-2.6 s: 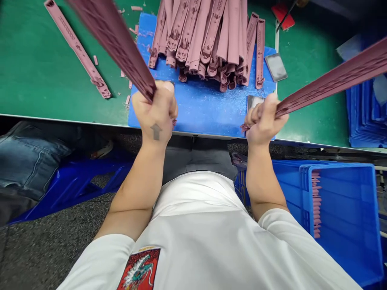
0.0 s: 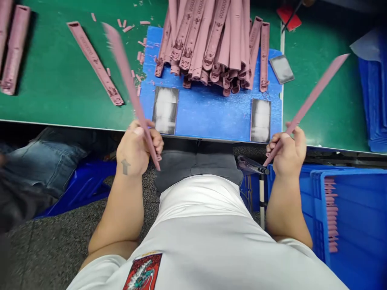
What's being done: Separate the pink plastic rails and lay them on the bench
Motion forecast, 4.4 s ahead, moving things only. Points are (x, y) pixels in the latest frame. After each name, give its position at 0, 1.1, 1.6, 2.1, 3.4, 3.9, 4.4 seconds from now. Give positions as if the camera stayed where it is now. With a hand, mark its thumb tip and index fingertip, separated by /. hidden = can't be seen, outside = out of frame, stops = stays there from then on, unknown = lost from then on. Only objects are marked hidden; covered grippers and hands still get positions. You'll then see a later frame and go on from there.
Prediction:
pink plastic rail: (132, 93) (79, 43) (88, 52) (120, 24) (116, 7) (73, 106) (123, 169)
pink plastic rail: (308, 105) (345, 92) (362, 77) (340, 51) (344, 29) (360, 112) (332, 162)
left hand: (147, 128)/(149, 127) (121, 40)/(129, 79) (134, 53)/(127, 86) (156, 62)/(143, 74) (147, 36)/(140, 56) (150, 69)/(149, 100) (161, 101)/(160, 122)
right hand: (279, 133)/(287, 127) (328, 71)/(307, 101) (346, 63)/(310, 100) (310, 56)/(294, 94) (326, 37)/(292, 81) (318, 78)/(293, 108) (297, 114)/(279, 127)

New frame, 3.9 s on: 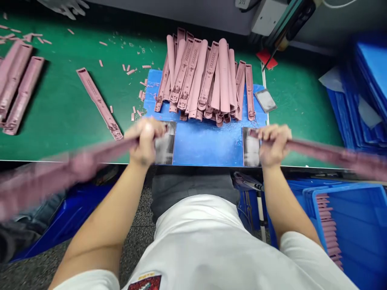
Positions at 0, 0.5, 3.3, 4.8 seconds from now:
pink plastic rail: (82, 165) (124, 219) hidden hidden
pink plastic rail: (330, 155) (315, 199) (201, 74) hidden
pink plastic rail: (100, 105) (100, 105) (100, 105) (83, 80)
pink plastic rail: hidden outside outside (39, 109)
left hand: (152, 125)/(150, 141) (161, 149)/(159, 160) unknown
right hand: (292, 128)/(278, 142) (280, 154)/(268, 159) (198, 60)/(202, 66) (101, 107)/(111, 108)

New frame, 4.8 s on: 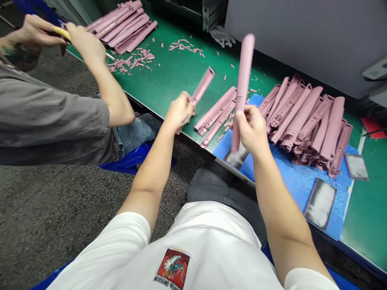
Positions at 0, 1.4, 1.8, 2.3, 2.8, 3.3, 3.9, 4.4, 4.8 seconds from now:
pink plastic rail: (242, 93) outside (386, 213) outside outside outside outside outside outside
pink plastic rail: (197, 95) (317, 156) (336, 179) (233, 117) (232, 126) (245, 125) (226, 135) (251, 101) (258, 100)
left hand: (197, 104)/(195, 104) (290, 161)/(260, 163) (298, 171)/(265, 167) (269, 140)/(237, 147) (259, 141)/(234, 149) (260, 162)/(230, 161) (262, 149)/(249, 142) (262, 115)/(243, 132) (265, 120)/(248, 132)
right hand: (235, 110)/(233, 112) (349, 197)/(336, 215) (341, 190)/(333, 209) outside/(374, 231) outside/(374, 236) (362, 220)/(351, 235) outside outside/(386, 215) outside/(381, 209)

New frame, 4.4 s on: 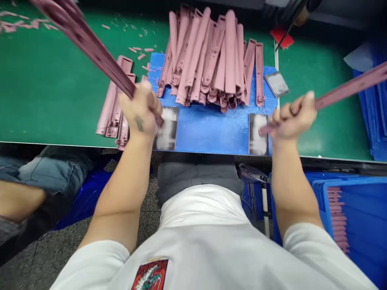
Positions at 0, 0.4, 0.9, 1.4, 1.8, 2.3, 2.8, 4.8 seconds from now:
pink plastic rail: (330, 98) (337, 80) (312, 57) (312, 52) (317, 75) (356, 63) (319, 133) (210, 49)
pink plastic rail: (106, 63) (112, 57) (140, 55) (138, 47) (127, 49) (98, 42) hidden (189, 56)
left hand: (141, 77)/(139, 109) (148, 81)/(141, 106) (157, 76)/(150, 81) (159, 70)/(151, 80) (160, 70)/(148, 89) (150, 64)/(154, 101) unknown
right hand: (333, 91)/(298, 117) (320, 89)/(294, 114) (285, 77)/(280, 91) (283, 64)/(278, 91) (301, 74)/(282, 103) (319, 87)/(287, 108) (291, 107)/(271, 121) (212, 39)/(202, 33)

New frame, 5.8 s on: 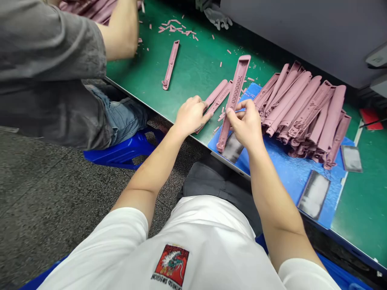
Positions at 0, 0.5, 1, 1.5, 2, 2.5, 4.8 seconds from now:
pink plastic rail: (233, 102) (255, 137) outside outside outside (381, 168) outside
pink plastic rail: (171, 64) (175, 62) (192, 73) (227, 81) (242, 76) (251, 82) (240, 79)
left hand: (208, 111)/(205, 106) (198, 83)/(192, 77) (215, 92)/(208, 89) (268, 108)/(238, 119) (272, 105)/(244, 115) (262, 101)/(249, 106) (268, 112)/(242, 124)
right hand: (227, 107)/(231, 110) (247, 146)/(253, 144) outside outside/(386, 211) outside/(384, 199) (363, 152)/(358, 170) outside/(363, 193)

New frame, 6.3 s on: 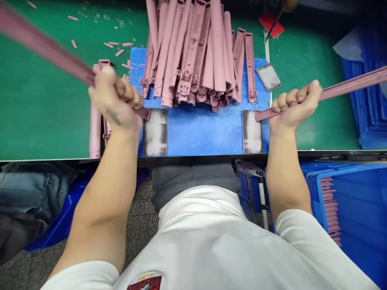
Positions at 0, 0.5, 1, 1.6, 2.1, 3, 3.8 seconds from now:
pink plastic rail: (330, 93) (339, 112) (300, 70) (292, 76) (293, 71) (329, 181) (309, 96)
pink plastic rail: (67, 64) (90, 112) (121, 66) (130, 70) (122, 63) (78, 217) (108, 79)
left hand: (105, 83)/(112, 107) (129, 97)/(121, 117) (147, 79)/(139, 96) (148, 85)/(138, 100) (141, 81)/(137, 94) (135, 151)/(138, 163) (141, 98)/(137, 124)
right hand: (318, 96)/(303, 115) (308, 88)/(295, 117) (268, 76)/(275, 97) (273, 71)/(275, 97) (274, 65)/(276, 92) (303, 139)/(285, 156) (281, 99)/(276, 122)

